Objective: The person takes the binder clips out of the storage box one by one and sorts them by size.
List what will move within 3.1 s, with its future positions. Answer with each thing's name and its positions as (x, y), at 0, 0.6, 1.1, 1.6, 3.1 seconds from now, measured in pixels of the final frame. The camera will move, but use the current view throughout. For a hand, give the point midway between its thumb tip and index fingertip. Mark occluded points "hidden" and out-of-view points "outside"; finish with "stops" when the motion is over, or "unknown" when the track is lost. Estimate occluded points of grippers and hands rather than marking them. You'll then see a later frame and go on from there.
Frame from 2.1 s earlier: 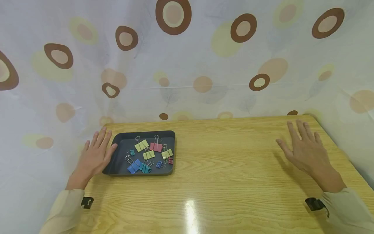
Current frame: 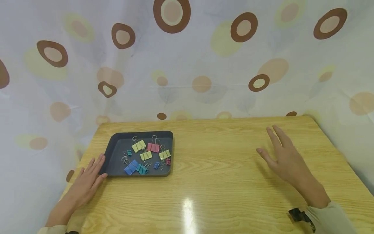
dark gray storage tray: (138, 153) (139, 153) (142, 152) (143, 152) (153, 152)
large pink binder clip: (153, 148) (154, 147) (154, 146) (155, 146) (168, 144)
medium yellow binder clip: (146, 155) (147, 154) (148, 154) (149, 154) (159, 153)
large yellow binder clip: (138, 146) (139, 145) (139, 144) (141, 144) (149, 144)
medium teal binder clip: (141, 170) (142, 168) (144, 167) (147, 167) (157, 167)
right hand: (263, 137) (231, 139) (197, 142) (163, 145) (168, 144)

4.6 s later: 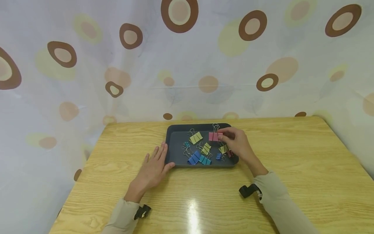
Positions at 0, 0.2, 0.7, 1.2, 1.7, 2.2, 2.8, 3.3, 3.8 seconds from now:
large pink binder clip: hidden (214, 135) (222, 133) (236, 127) (247, 127) (247, 132) stops

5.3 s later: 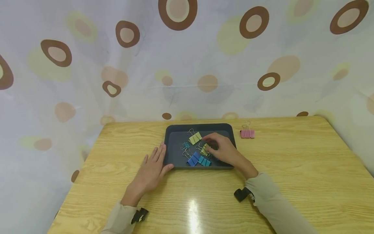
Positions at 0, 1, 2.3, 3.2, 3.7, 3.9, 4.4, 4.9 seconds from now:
medium yellow binder clip: (205, 150) (204, 149) (229, 143) (248, 146) (251, 148) stops
right hand: (208, 144) (208, 147) (231, 141) (250, 143) (253, 144) (253, 145) (254, 144) (257, 136)

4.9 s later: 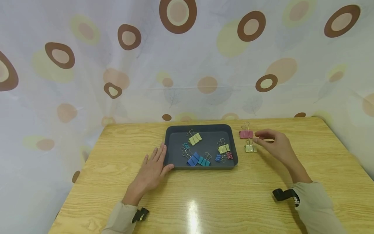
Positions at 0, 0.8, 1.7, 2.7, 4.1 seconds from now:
large yellow binder clip: (195, 138) (195, 138) (195, 138) (193, 142) (203, 141)
right hand: (256, 136) (231, 142) (203, 136) (197, 141) (208, 138)

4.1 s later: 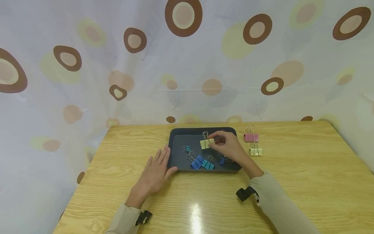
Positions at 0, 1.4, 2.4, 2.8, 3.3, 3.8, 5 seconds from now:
large yellow binder clip: (207, 144) (245, 139) (269, 134) (272, 136) stops
right hand: (212, 141) (249, 136) (274, 132) (276, 134) (275, 136) (275, 135) (275, 130)

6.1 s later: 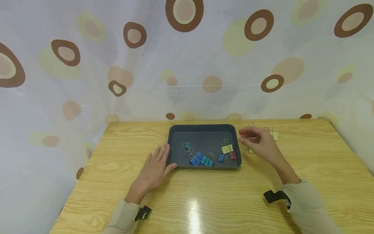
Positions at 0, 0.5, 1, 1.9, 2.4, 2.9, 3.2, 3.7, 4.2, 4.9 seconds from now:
medium teal binder clip: (207, 161) (207, 161) (207, 161) (206, 162) (206, 163) (209, 157) (214, 154) (222, 151) (235, 151) (258, 147)
right hand: (241, 136) (224, 146) (215, 154) (210, 159) (210, 160) (213, 153) (217, 151) (226, 149) (238, 148) (261, 144)

